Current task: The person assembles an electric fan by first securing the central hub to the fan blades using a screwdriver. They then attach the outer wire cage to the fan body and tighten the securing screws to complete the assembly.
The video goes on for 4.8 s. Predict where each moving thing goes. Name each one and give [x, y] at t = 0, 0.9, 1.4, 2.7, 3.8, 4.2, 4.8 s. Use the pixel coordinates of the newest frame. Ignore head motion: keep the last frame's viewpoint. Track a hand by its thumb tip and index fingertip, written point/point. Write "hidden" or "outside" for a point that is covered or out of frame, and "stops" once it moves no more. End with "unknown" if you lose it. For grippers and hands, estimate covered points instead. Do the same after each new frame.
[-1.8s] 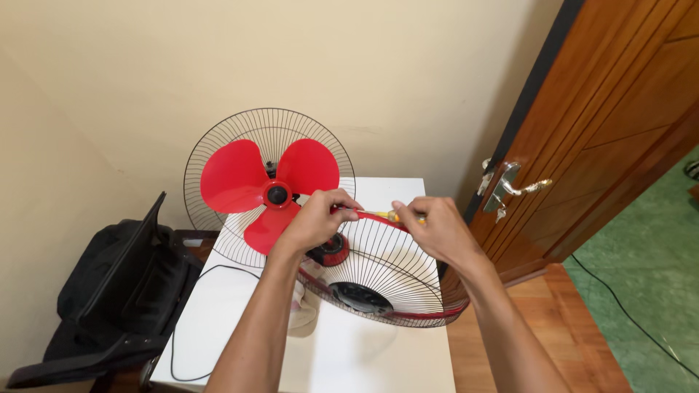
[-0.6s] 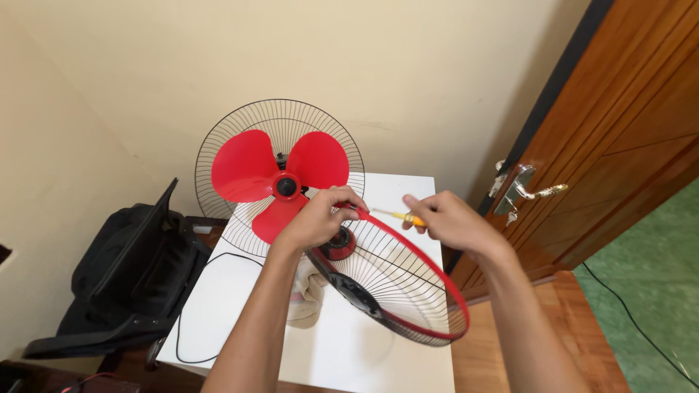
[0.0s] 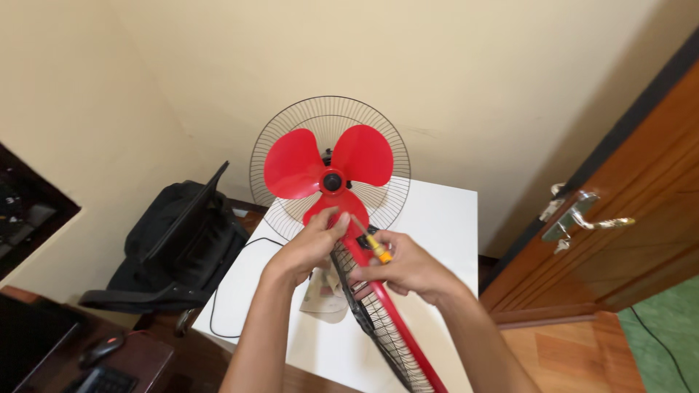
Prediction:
red-rimmed wire front fan grille: [377, 311] [341, 299] [346, 282] [312, 247] [350, 177] stops
yellow-orange screwdriver: [375, 245] [426, 296] [433, 302] stops
left hand: [345, 217]/[335, 214] [300, 256]/[315, 223] [305, 231]/[320, 203] [216, 186]/[242, 172] [276, 148]/[280, 140] [279, 145]/[284, 142] [279, 140]/[282, 136]
right hand: [353, 274]/[358, 256] [427, 299]/[432, 299] [410, 237]/[409, 229] [417, 180]/[416, 180] [415, 127]/[414, 133] [415, 132]/[414, 139] [421, 138]/[416, 143]

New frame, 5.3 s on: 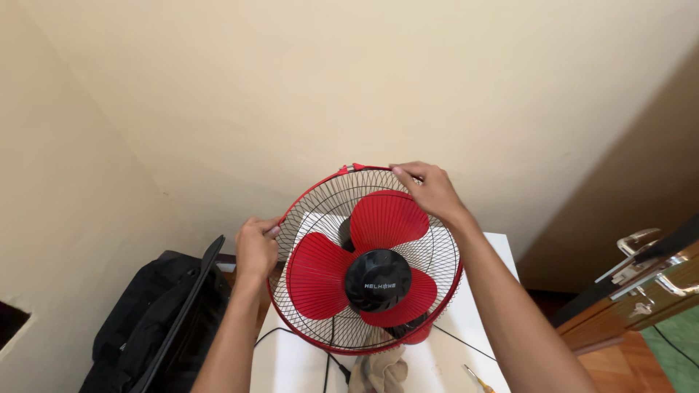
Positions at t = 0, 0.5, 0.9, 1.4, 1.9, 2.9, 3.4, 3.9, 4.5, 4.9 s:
red-rimmed wire front fan grille: [370, 265] [363, 267] [373, 271] [361, 267] [362, 265] [351, 250] [347, 251] [346, 248] [359, 245] [366, 247]
left hand: [273, 230]/[279, 217] [283, 215]/[286, 206] [284, 220]/[290, 212] [356, 185]/[350, 168] [387, 182]/[374, 165] [420, 208]/[418, 177] [423, 264]/[424, 245] [392, 344]/[395, 340] [376, 339]/[374, 329] [371, 342]/[366, 331]
right hand: [397, 172]/[396, 168] [394, 171]/[395, 174] [396, 176]/[396, 175] [420, 183]/[415, 179] [456, 218]/[446, 216] [455, 260]/[442, 253] [442, 285]/[429, 277] [431, 301]/[427, 287] [425, 312]/[421, 304] [409, 326]/[403, 316]

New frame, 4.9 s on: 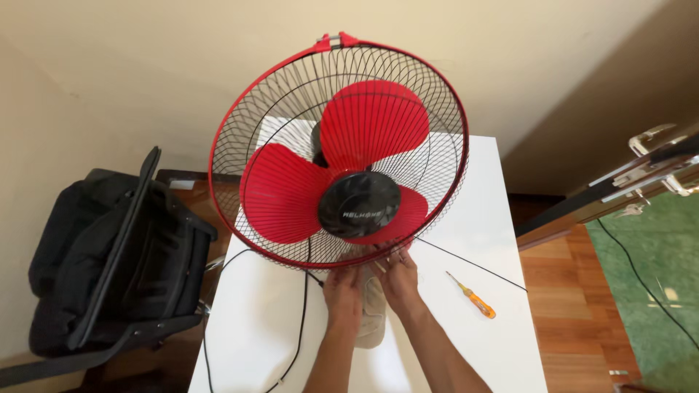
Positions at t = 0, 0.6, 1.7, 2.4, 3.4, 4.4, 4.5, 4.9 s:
red-rimmed wire front fan grille: [344, 166] [349, 166] [372, 161] [378, 160] [381, 153] [387, 167] [388, 168] [383, 164]
left hand: [352, 267]/[346, 255] [340, 266]/[335, 258] [300, 263]/[298, 253] [300, 261]/[299, 251] [279, 246]/[283, 234] [283, 255]/[283, 238] [283, 253]/[280, 235] [256, 233]/[263, 224]
right hand: [392, 249]/[386, 239] [380, 259]/[380, 243] [357, 266]/[354, 251] [340, 267]/[335, 257] [335, 261]/[330, 249] [323, 266]/[317, 252] stops

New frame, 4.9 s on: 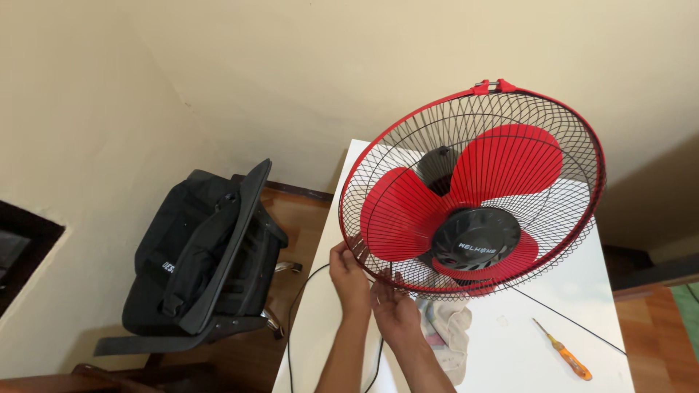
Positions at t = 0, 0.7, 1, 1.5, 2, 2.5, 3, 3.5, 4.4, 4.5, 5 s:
red-rimmed wire front fan grille: [473, 201] [482, 198] [479, 197] [473, 203] [477, 218] [471, 248] [455, 226] [471, 231] stops
yellow-orange screwdriver: [565, 353] [565, 353] [565, 353] [565, 353] [559, 355] [553, 357] [548, 359] [577, 333] [562, 114] [560, 114] [567, 110]
left hand: [346, 250]/[352, 242] [355, 248]/[353, 237] [356, 249]/[350, 234] [354, 251]/[350, 247] [355, 232]/[348, 229] [347, 213]/[341, 185] [540, 301]/[570, 289] [562, 256]/[583, 245] [458, 122]/[454, 118] stops
right hand: [391, 289]/[391, 277] [390, 284]/[385, 268] [392, 282]/[384, 268] [367, 281]/[367, 283] [383, 187]/[372, 173] [502, 179]/[498, 162] [548, 349]/[549, 338] [561, 345]/[568, 337] [538, 133]/[522, 117] [536, 136]/[519, 119] [538, 132]/[524, 111]

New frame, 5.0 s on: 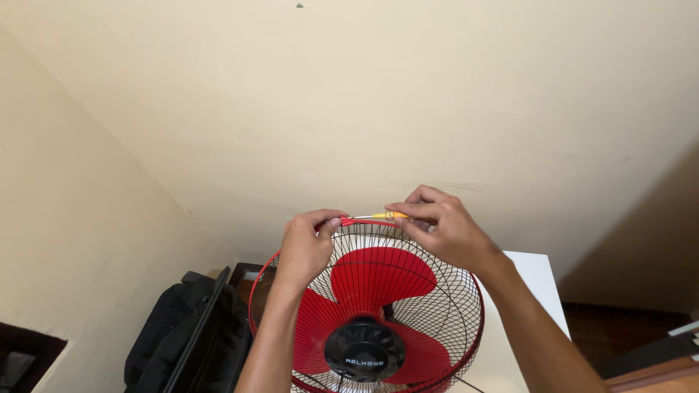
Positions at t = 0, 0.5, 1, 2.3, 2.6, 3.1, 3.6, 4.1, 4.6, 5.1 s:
red-rimmed wire front fan grille: [366, 321] [367, 318] [367, 315] [363, 322] [362, 323] [362, 328] [363, 340] [369, 332] [379, 324] [372, 325]
yellow-orange screwdriver: [388, 215] [383, 214] [380, 210] [366, 218] [367, 221] [379, 211] [288, 260] [290, 261] [232, 302] [233, 307]
left hand: [337, 218]/[344, 215] [337, 218]/[346, 216] [336, 220]/[345, 216] [334, 224]/[340, 218] [335, 224]/[340, 217] [322, 223]/[325, 209] [277, 268]/[283, 260] [267, 296]/[272, 284] [268, 309]/[269, 298] [256, 331]/[258, 320]
right hand: [399, 223]/[386, 206] [398, 225]/[382, 207] [389, 223]/[375, 205] [379, 219]/[372, 212] [377, 220]/[374, 205] [386, 214]/[398, 210] [310, 251]/[308, 240] [325, 245]/[316, 245] [280, 273]/[275, 277] [275, 272]/[273, 271]

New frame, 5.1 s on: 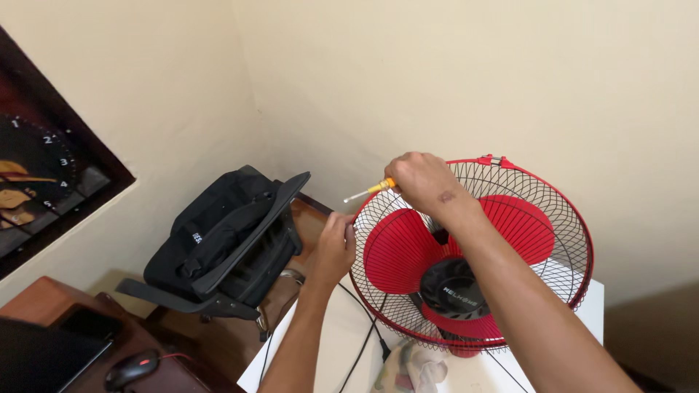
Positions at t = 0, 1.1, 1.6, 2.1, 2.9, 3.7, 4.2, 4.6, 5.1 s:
red-rimmed wire front fan grille: [467, 262] [476, 267] [476, 258] [478, 255] [475, 247] [478, 243] [477, 253] [473, 258] [474, 263]
yellow-orange screwdriver: [378, 188] [345, 229] [346, 236] [348, 230] [340, 251] [344, 248] [345, 240] [369, 204] [366, 197]
left hand: [353, 225]/[356, 217] [354, 246]/[354, 237] [351, 248]/[350, 246] [355, 254]/[352, 256] [351, 241]/[349, 238] [363, 252]/[358, 233] [352, 247]/[349, 245] [350, 251]/[350, 247] [351, 246]/[355, 237]
right hand: [397, 182]/[395, 181] [361, 220]/[364, 217] [362, 218]/[364, 217] [360, 219]/[365, 218] [357, 234]/[359, 232] [353, 235]/[364, 230] [344, 218]/[357, 214] [370, 181]/[390, 187] [376, 198]/[385, 193]

